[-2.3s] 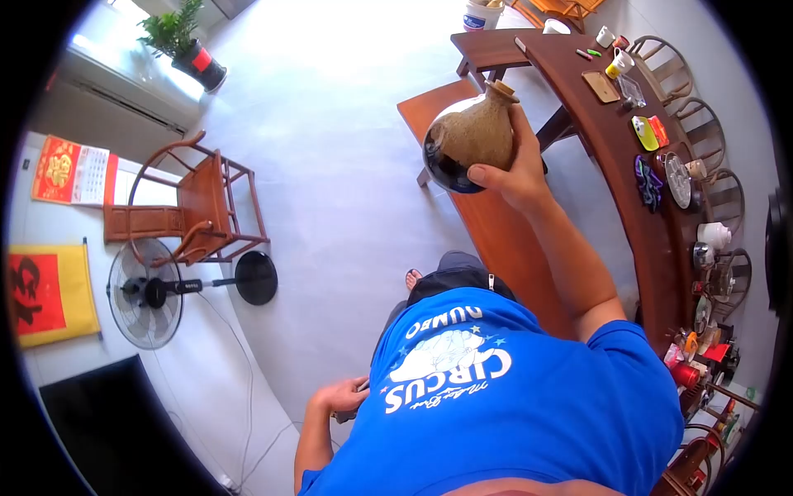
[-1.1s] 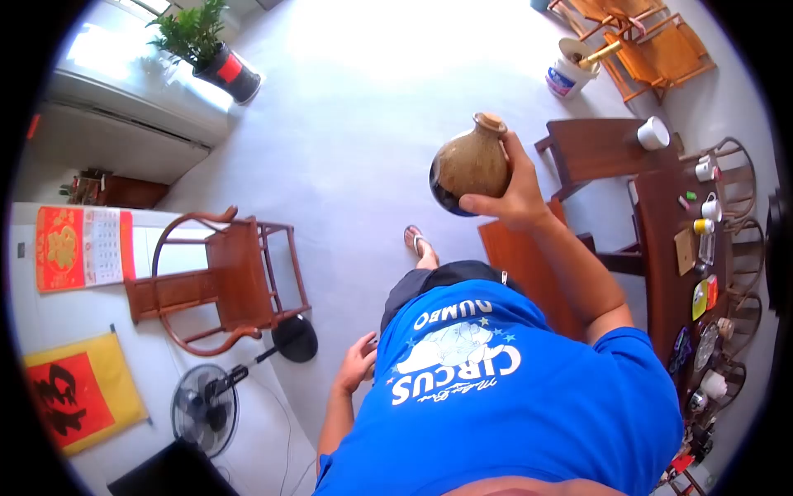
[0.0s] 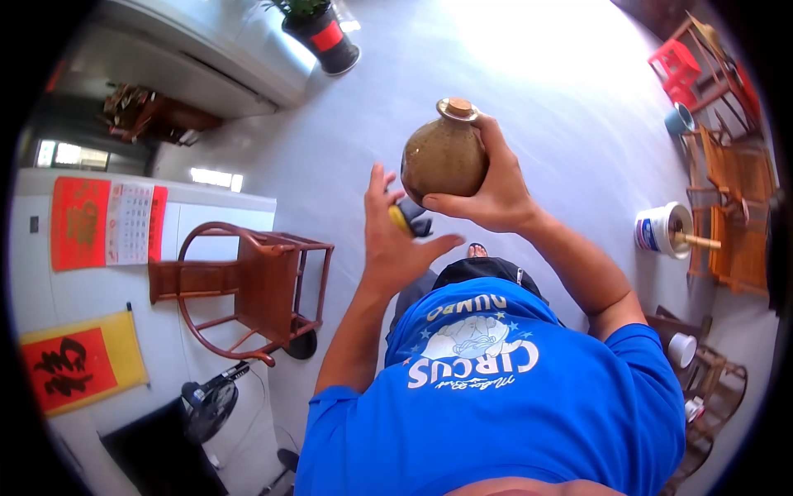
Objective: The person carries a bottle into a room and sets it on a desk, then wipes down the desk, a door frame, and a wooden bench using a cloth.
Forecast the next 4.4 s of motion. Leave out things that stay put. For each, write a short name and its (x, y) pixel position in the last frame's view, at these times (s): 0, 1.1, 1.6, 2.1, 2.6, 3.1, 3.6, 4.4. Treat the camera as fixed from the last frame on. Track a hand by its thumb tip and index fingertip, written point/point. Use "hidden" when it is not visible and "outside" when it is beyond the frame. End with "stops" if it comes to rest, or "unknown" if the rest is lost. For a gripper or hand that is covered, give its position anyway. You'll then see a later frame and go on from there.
brown glazed ceramic bottle with cork: (444, 157) (252, 60) (229, 41) (214, 52) (188, 89) (170, 112) (148, 120) (134, 142)
yellow and grey cleaning cloth: (408, 217) hidden (255, 30) (238, 42) (231, 61) (243, 67) (200, 82) (168, 106)
left hand: (458, 233)/(386, 166) (281, 55)/(251, 67) (226, 36)/(228, 44) (220, 46)/(212, 57) (191, 84)/(187, 92) (176, 104)/(167, 118) (153, 111)/(145, 126) (137, 136)/(132, 146)
right hand: (432, 199)/(454, 115) (250, 67)/(254, 36) (252, 35)/(241, 28) (240, 46)/(227, 46) (224, 61)/(233, 64) (240, 66)/(242, 67) (197, 82)/(199, 81) (166, 103)/(170, 105)

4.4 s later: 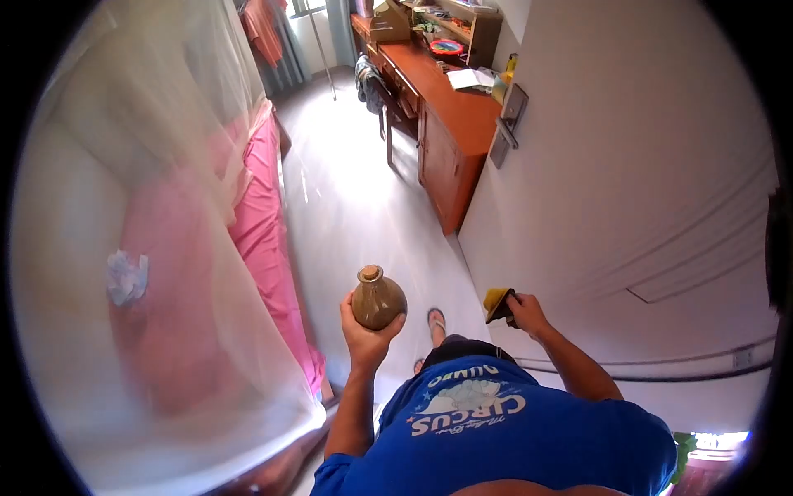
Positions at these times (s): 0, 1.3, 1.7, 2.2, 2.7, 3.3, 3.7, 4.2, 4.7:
brown glazed ceramic bottle with cork: (378, 300) (329, 82) (361, 52) (394, 21) (419, 8) (432, 7) (438, 8) stops
yellow and grey cleaning cloth: (499, 305) (449, 105) (458, 102) (459, 104) (456, 103) (452, 102) (457, 107) (453, 108) (452, 100)
left hand: (402, 316)/(362, 290) (333, 81)/(323, 75) (365, 50)/(356, 47) (397, 20)/(387, 17) (422, 8)/(409, 6) (434, 9)/(422, 5) (440, 9)/(429, 3) stops
right hand: (507, 296)/(503, 305) (454, 99)/(451, 105) (462, 97)/(460, 105) (461, 97)/(464, 108) (458, 98)/(459, 107) (454, 98)/(455, 106) (458, 103)/(458, 110) (453, 104)/(454, 111) (454, 96)/(456, 103)

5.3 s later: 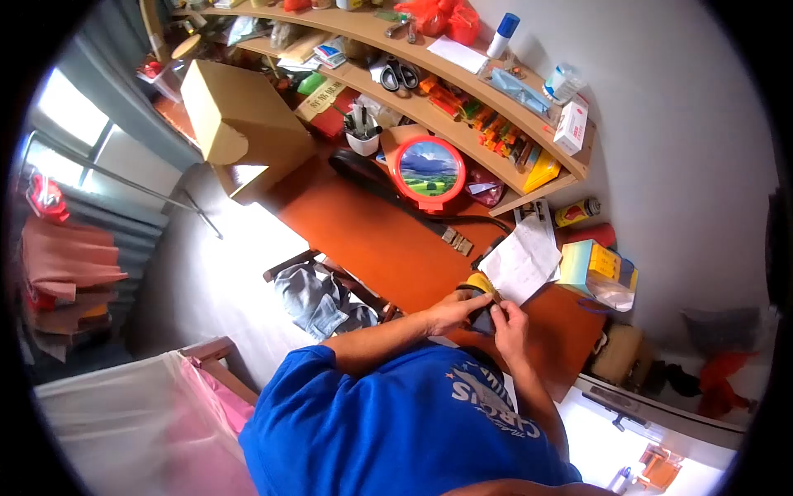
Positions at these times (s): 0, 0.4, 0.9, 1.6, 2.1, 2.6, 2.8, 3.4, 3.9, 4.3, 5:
yellow and grey cleaning cloth: (478, 301) (491, 327) (509, 349) (385, 269) (353, 247) (517, 354) (531, 368) (567, 368) (552, 368) (509, 351) (415, 296)
left hand: (491, 293)/(493, 298) (478, 320)/(475, 306) (482, 344)/(489, 322) (426, 287)/(417, 262) (407, 256)/(382, 233) (537, 391)/(541, 366) (523, 403)/(530, 387) (390, 448)/(386, 451) (388, 429)/(383, 427) (358, 463)/(357, 468) (340, 441)/(339, 441)
right hand: (495, 306)/(495, 305) (530, 331)/(524, 335) (549, 356)/(541, 354) (502, 360)/(499, 360) (504, 371)/(502, 370) (553, 387)/(558, 377) (542, 383)/(551, 368) (556, 383)/(575, 371) (535, 379)/(553, 366) (494, 371)/(512, 351) (414, 324)/(414, 298)

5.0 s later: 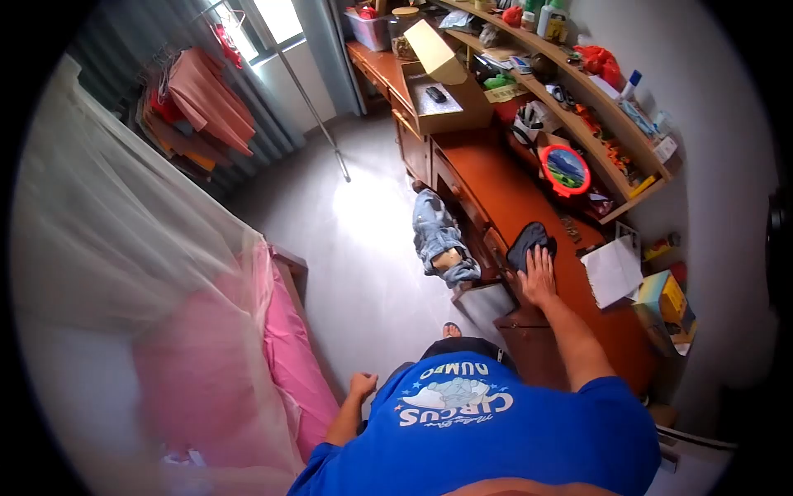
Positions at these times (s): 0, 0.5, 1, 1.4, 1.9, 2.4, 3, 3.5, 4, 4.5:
yellow and grey cleaning cloth: (532, 247) (492, 188) (419, 171) (302, 190) (289, 148) (352, 55) (369, 59) (375, 62) (380, 65) (411, 68)
left hand: (376, 375)/(373, 378) (364, 360)/(360, 364) (307, 267)/(313, 273) (292, 182)/(309, 184) (285, 133)/(290, 137) (365, 56)/(364, 55) (372, 68)/(371, 60) (357, 55)/(356, 55) (377, 73)/(380, 70) (403, 76)/(412, 73)
right hand: (521, 272)/(530, 249) (483, 212)/(491, 190) (422, 161)/(430, 171) (293, 209)/(293, 201) (350, 137)/(354, 138) (377, 110)/(381, 112) (371, 91)/(375, 95) (367, 79)/(371, 82) (369, 87)/(374, 90) (358, 104)/(360, 111)

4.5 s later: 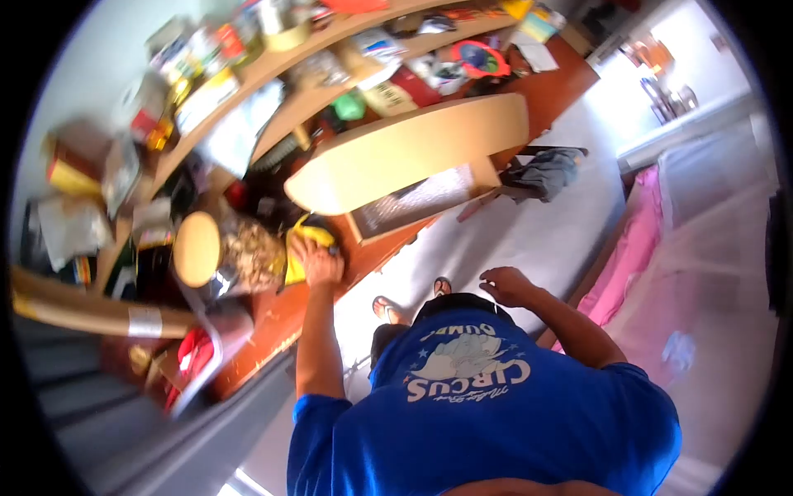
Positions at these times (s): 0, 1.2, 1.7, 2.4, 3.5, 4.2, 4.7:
yellow and grey cleaning cloth: (310, 246) (427, 282) (511, 248) (562, 145) (568, 103) (571, 77) (566, 50)
left hand: (336, 255)/(317, 244) (436, 281)/(430, 276) (512, 221)/(513, 227) (572, 124)/(566, 122) (587, 113)/(573, 100) (584, 76)/(568, 70) (580, 54)/(567, 46)
right hand: (482, 287)/(484, 283) (496, 377)/(495, 380) (490, 387)/(489, 389) (546, 357)/(544, 360) (633, 254)/(630, 258) (642, 202)/(640, 206) (647, 184)/(646, 188)

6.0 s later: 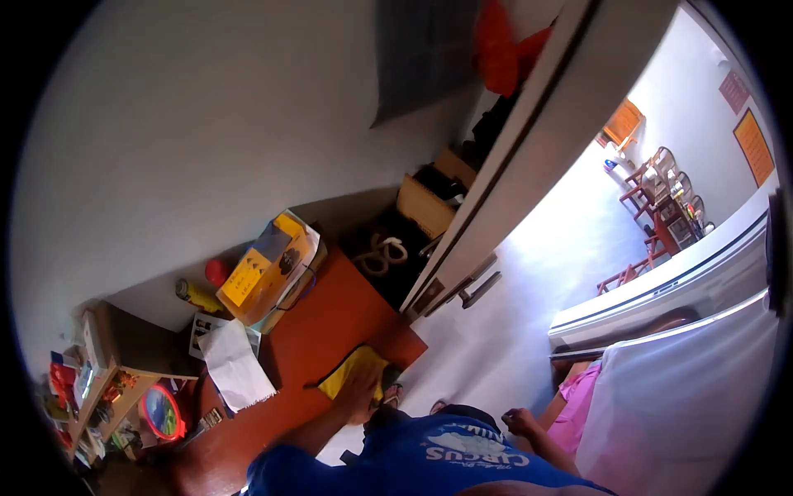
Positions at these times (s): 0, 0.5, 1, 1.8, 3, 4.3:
yellow and grey cleaning cloth: (357, 374) (411, 350) (570, 329) (664, 302) (701, 290) (717, 263)
left hand: (375, 405)/(377, 379) (431, 358)/(419, 336) (569, 311)/(571, 317) (630, 274)/(630, 273) (621, 257)/(615, 257) (620, 252)/(616, 252)
right hand: (501, 417)/(503, 418) (518, 408)/(518, 408) (569, 389)/(566, 390) (674, 312)/(669, 298) (701, 288)/(707, 293) (709, 260)/(717, 254)

